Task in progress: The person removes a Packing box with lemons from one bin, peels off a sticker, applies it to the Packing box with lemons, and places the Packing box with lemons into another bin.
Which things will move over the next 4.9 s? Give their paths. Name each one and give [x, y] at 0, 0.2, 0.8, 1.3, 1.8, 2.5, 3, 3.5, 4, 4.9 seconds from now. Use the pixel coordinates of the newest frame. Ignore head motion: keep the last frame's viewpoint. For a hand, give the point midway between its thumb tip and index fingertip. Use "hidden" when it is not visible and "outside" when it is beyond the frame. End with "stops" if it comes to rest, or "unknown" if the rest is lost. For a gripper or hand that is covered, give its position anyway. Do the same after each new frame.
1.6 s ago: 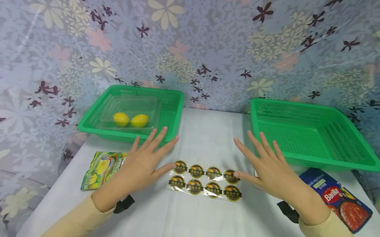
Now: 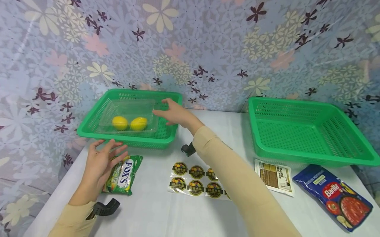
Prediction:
clear plastic box with two lemons: [129, 117] [129, 117] [129, 117] [130, 116] [129, 117] [126, 115] [125, 110] [127, 106] [150, 101] [206, 110]
right hand: [163, 106] [162, 105] [164, 105] [161, 108] [158, 111] [155, 113] [154, 108] [162, 101] [183, 100] [233, 110]

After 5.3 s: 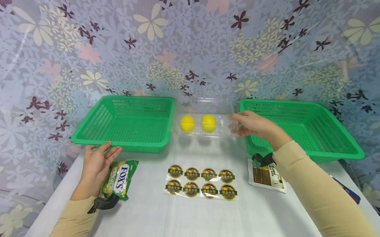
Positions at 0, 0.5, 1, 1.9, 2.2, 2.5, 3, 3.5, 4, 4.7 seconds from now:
clear plastic box with two lemons: [206, 118] [206, 128] [201, 131] stops
left hand: [111, 141] [111, 141] [111, 141] [111, 141] [111, 140] [111, 140] [111, 140] [130, 150] [159, 164] [170, 172]
right hand: [233, 116] [231, 123] [226, 127] [231, 129] [233, 128] [234, 127] [234, 126] [229, 124] [207, 141] [190, 173]

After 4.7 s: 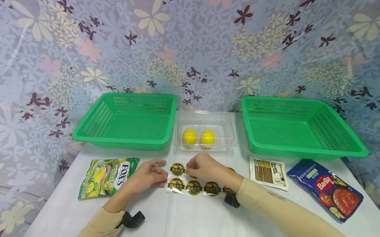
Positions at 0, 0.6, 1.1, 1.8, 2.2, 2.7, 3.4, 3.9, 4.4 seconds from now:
round black and gold sticker: [178, 169] [177, 171] [176, 171] [175, 171] [175, 170] [175, 170] [175, 169] [183, 154] [194, 139]
right hand: [191, 170] [189, 173] [189, 173] [189, 173] [188, 173] [188, 172] [189, 169] [198, 155] [208, 141]

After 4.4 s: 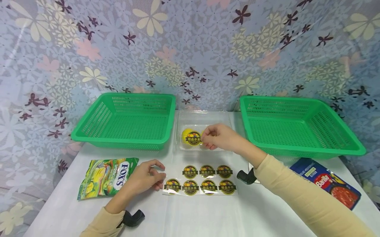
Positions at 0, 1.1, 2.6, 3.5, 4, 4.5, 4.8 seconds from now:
round black and gold sticker: [193, 139] [206, 122] [204, 124] stops
left hand: [171, 171] [205, 124] [203, 125] [203, 125] [204, 125] [202, 129] [202, 129]
right hand: [207, 141] [218, 125] [216, 125] [216, 125] [213, 125] [214, 129] [214, 129]

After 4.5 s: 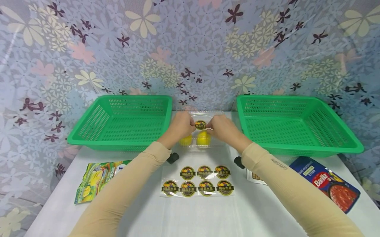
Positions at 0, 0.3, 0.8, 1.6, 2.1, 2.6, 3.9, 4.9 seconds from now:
left hand: [199, 129] [199, 130] [199, 127] [191, 154] [181, 153] [179, 145] [184, 139] [183, 139]
right hand: [211, 129] [211, 130] [212, 131] [247, 128] [279, 136] [296, 146] [301, 147] [302, 146]

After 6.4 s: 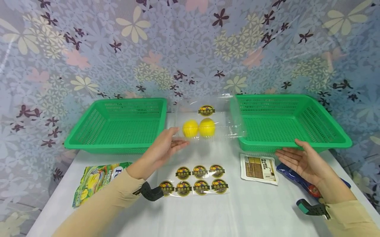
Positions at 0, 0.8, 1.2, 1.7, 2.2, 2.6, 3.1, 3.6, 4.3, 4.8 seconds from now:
clear plastic box with two lemons: [208, 119] [242, 103] [259, 103] [280, 105] [283, 114] [281, 119] [281, 119] [280, 121] stops
round black and gold sticker: [207, 111] [239, 95] [257, 95] [280, 96] [283, 106] [280, 112] [283, 114] [280, 116] [277, 118] [277, 118]
left hand: [183, 129] [214, 108] [232, 105] [257, 106] [259, 110] [256, 114] [264, 118] [261, 121] [261, 124] unknown

